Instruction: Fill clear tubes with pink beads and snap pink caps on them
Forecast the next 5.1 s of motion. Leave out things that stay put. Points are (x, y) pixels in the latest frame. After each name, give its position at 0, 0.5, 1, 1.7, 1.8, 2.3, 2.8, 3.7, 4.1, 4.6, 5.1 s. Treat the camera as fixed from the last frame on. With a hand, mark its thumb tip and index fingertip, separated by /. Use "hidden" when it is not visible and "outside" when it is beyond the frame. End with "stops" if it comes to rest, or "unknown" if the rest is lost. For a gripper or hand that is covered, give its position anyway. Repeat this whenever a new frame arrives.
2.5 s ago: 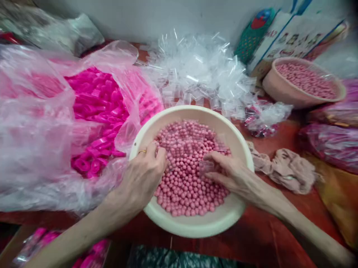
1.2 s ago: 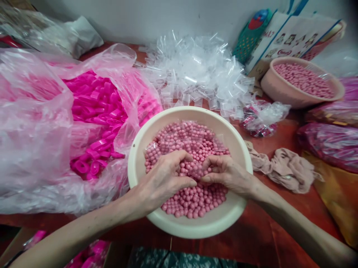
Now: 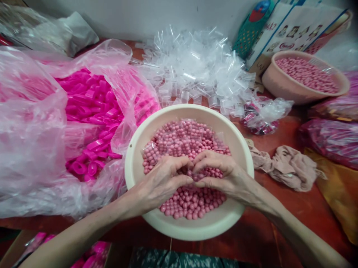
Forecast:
clear plastic tube: (192, 172) (193, 162) (189, 148) (191, 150) stops
clear plastic tube: (219, 138) (219, 138) (219, 138) (219, 140) (217, 139) (219, 137) (211, 149) (196, 174) (196, 174) (195, 189) (193, 185)
left hand: (194, 177)/(198, 180) (190, 169)/(194, 164) (162, 165)/(167, 167) (182, 201)/(193, 193) (186, 198)/(196, 189) (179, 212)/(189, 184) (179, 194)/(192, 184) (192, 184)/(196, 168) (196, 177)/(198, 173) (197, 193)/(200, 193) (196, 187)/(195, 192)
right hand: (198, 185)/(195, 178) (196, 168)/(196, 167) (195, 151)/(198, 154) (225, 148)/(220, 145) (223, 149)/(218, 141) (222, 144)/(221, 145) (220, 158)/(211, 153) (199, 178)/(194, 178) (197, 182)/(197, 185) (201, 181)/(191, 183) (204, 192)/(194, 188)

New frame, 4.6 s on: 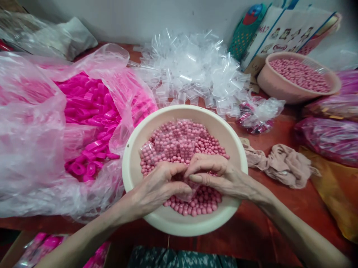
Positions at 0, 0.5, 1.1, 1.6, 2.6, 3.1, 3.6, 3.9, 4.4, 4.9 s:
clear plastic tube: (189, 186) (188, 182) (190, 172) (196, 143) hidden hidden hidden hidden hidden hidden
clear plastic tube: hidden hidden hidden hidden (223, 112) (222, 112) (227, 97) (242, 90) (198, 172) (209, 168)
left hand: (192, 190)/(194, 190) (191, 185)/(190, 189) (188, 179)/(191, 173) (188, 176)/(191, 174) (217, 112)/(213, 110) unknown
right hand: (194, 179)/(186, 181) (198, 189)/(189, 185) (193, 176)/(197, 178) (202, 145)/(204, 148) (219, 120)/(226, 109) (219, 114)/(224, 107) (219, 100)/(223, 91) (235, 95)/(238, 84) (200, 184)/(191, 165) (218, 170)/(213, 174)

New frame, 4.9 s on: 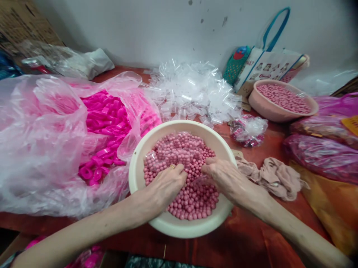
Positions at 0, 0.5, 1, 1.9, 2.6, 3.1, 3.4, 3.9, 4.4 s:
clear plastic tube: (205, 176) (202, 175) (191, 182) (194, 172) (202, 165) (206, 166) (211, 152) hidden hidden
clear plastic tube: hidden hidden hidden hidden hidden hidden hidden (209, 179) (208, 171)
left hand: (171, 193)/(190, 183) (180, 182)/(181, 188) (188, 188)/(191, 180) (191, 175)/(192, 176) (194, 166)/(201, 162) (191, 167)/(194, 175) (183, 170)/(186, 175) (172, 185)/(190, 184) (181, 180)/(181, 191)
right hand: (212, 177)/(208, 181) (208, 173)/(206, 179) (195, 190)/(193, 184) (197, 183)/(194, 172) (206, 170)/(209, 171) (210, 167)/(216, 170) (212, 154)/(214, 157) (206, 168)/(201, 165) (217, 178)/(207, 164)

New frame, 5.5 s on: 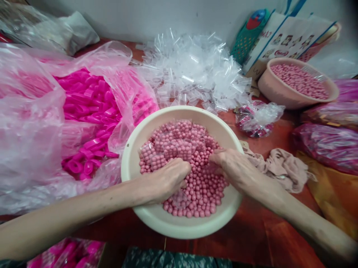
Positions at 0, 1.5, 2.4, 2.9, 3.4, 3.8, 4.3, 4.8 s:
clear plastic tube: (214, 164) (200, 170) (211, 145) stops
clear plastic tube: (180, 198) (180, 198) (180, 198) (180, 198) (208, 177) (195, 178) (194, 176) (202, 172)
clear plastic tube: hidden hidden hidden (165, 193) (166, 201) hidden hidden hidden
left hand: (183, 179)/(185, 183) (191, 175)/(194, 178) (173, 187)/(191, 180) (150, 189)/(175, 186) (166, 189)/(182, 180) (179, 184)/(182, 181) (185, 189)/(185, 186) (167, 187)/(187, 177)
right hand: (220, 172)/(213, 174) (196, 184)/(197, 181) (218, 152)/(215, 150) (207, 177)/(200, 164) (229, 197)/(207, 177) (203, 182)/(196, 184) (198, 186)/(192, 179) (215, 188)/(200, 168)

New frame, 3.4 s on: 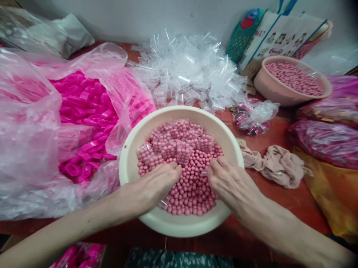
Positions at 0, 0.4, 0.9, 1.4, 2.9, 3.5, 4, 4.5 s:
clear plastic tube: (206, 175) (193, 177) (191, 175) (200, 171) (188, 174) (198, 166) (201, 151) (199, 152)
clear plastic tube: (164, 201) hidden hidden hidden hidden hidden hidden (177, 189)
left hand: (164, 188)/(180, 179) (178, 183)/(181, 181) (183, 188)/(183, 185) (166, 187)/(185, 176) (185, 180)/(182, 184) (178, 174)/(186, 170) (155, 210)/(170, 188) (165, 190)/(182, 184)
right hand: (226, 195)/(204, 175) (201, 180)/(194, 183) (196, 184)/(190, 178) (213, 186)/(198, 167) (189, 188)/(189, 178) (200, 168)/(202, 168) (204, 156)/(207, 159) (202, 157)/(195, 155)

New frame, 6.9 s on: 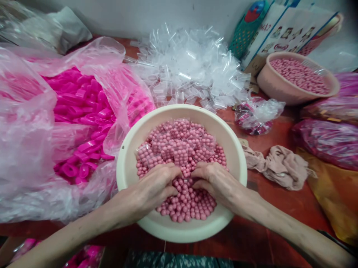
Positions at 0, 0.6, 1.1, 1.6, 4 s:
clear plastic tube: (189, 181) (189, 180) (192, 181) (181, 170) hidden
left hand: (173, 186)/(179, 184) (172, 186)/(181, 182) (170, 194)/(180, 199) (175, 170)/(176, 166) unknown
right hand: (200, 184)/(194, 186) (195, 184)/(197, 185) (200, 187)/(202, 189) (187, 177)/(186, 176) (89, 140)/(95, 134)

